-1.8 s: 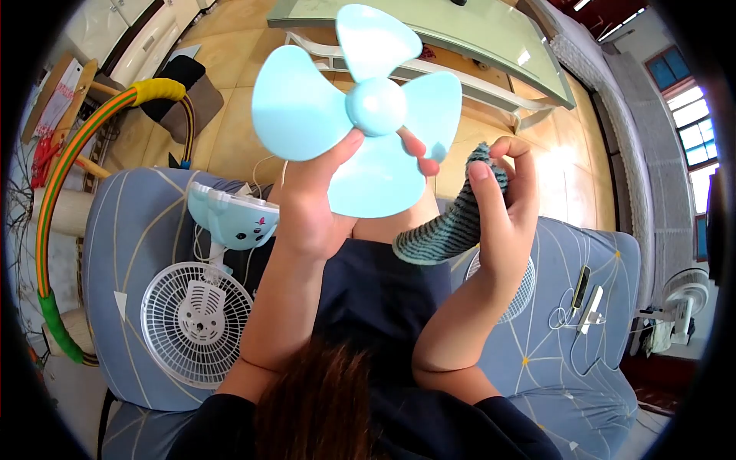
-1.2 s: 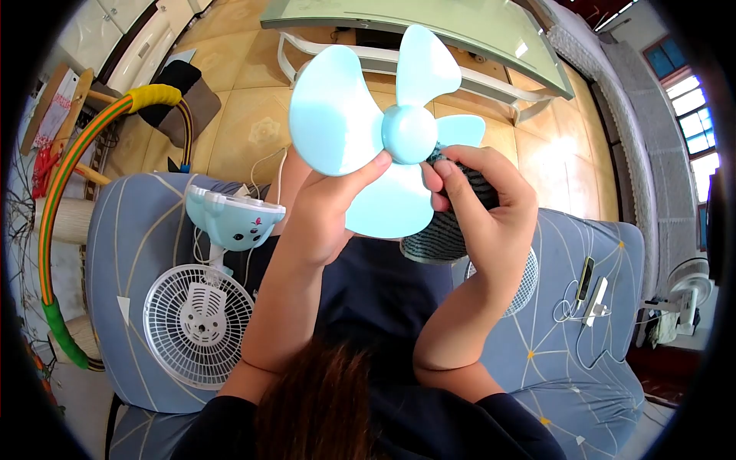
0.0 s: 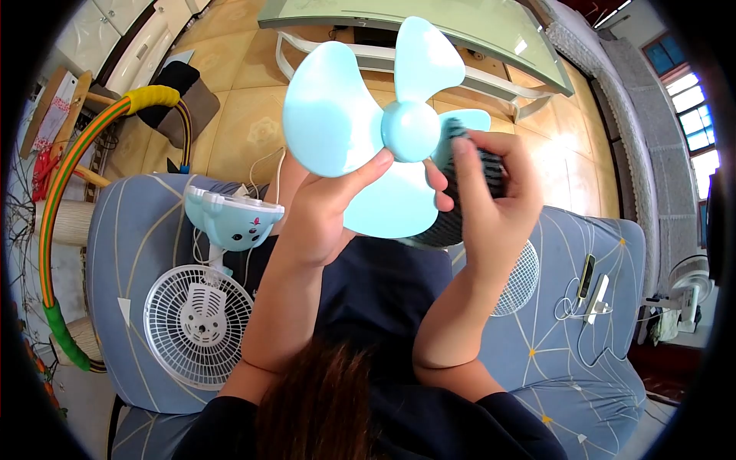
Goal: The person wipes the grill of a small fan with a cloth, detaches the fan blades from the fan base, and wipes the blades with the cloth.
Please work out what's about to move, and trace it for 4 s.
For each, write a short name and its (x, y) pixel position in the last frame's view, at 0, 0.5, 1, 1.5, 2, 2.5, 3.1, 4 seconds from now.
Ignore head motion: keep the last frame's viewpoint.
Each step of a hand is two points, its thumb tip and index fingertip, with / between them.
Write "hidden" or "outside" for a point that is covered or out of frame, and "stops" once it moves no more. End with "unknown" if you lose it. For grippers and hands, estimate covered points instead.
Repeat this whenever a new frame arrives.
light blue fan blades: (409, 131) (401, 124) (368, 108) (392, 127) (399, 133) (370, 114) (370, 115) (387, 127)
teal striped cloth: (459, 192) (457, 192) (438, 214) (436, 212) (441, 204) (436, 217) (443, 214) (467, 200)
left hand: (376, 147)/(419, 134) (369, 139)/(413, 129) (343, 125)/(393, 121) (350, 137)/(385, 127) (365, 142)/(406, 137) (336, 129)/(386, 115) (334, 130)/(385, 111) (345, 141)/(401, 123)
right hand: (456, 147)/(466, 144) (462, 144)/(468, 141) (428, 162)/(436, 157) (428, 161)/(433, 155) (434, 161)/(441, 151) (425, 173)/(432, 164) (437, 169)/(444, 162) (486, 140)/(488, 138)

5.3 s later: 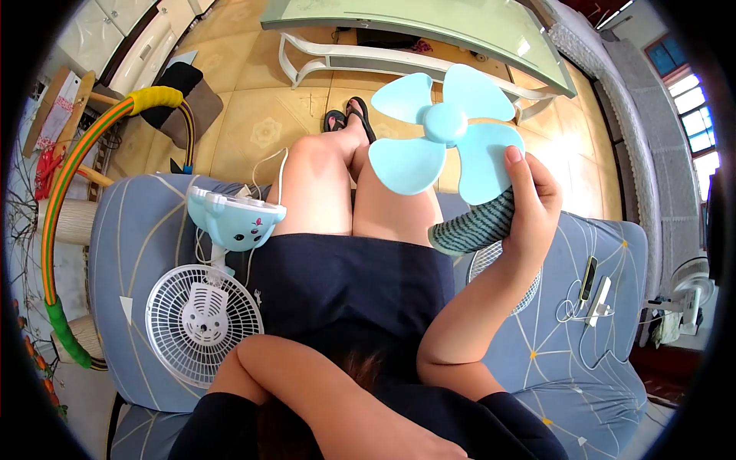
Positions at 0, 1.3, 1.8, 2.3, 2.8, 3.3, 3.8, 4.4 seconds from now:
light blue fan blades: (445, 124) (439, 130) (436, 133) (421, 119) (360, 121) (325, 132) (372, 161) (372, 165)
teal striped cloth: (485, 221) (482, 224) (482, 225) (468, 227) (434, 230) (467, 203) (435, 192) (451, 188)
left hand: outside outside outside (469, 380)/(458, 376) (360, 142)/(385, 125) (352, 136)/(364, 130) (395, 183)/(369, 117) (400, 184)/(376, 133)
right hand: (511, 150)/(497, 154) (506, 150)/(492, 162) (504, 149)/(491, 163) (496, 148)/(481, 152) (431, 174)/(428, 164) (485, 166)/(492, 142) (426, 155)/(435, 153) (440, 154)/(448, 152)

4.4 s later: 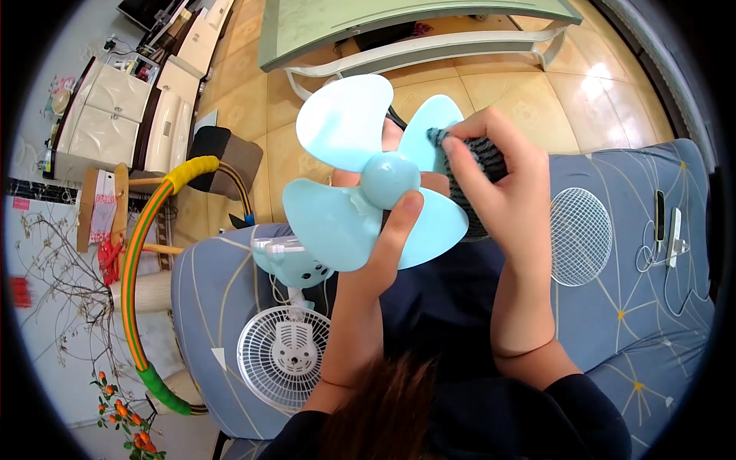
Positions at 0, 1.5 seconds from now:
teal striped cloth: (471, 179) (469, 195)

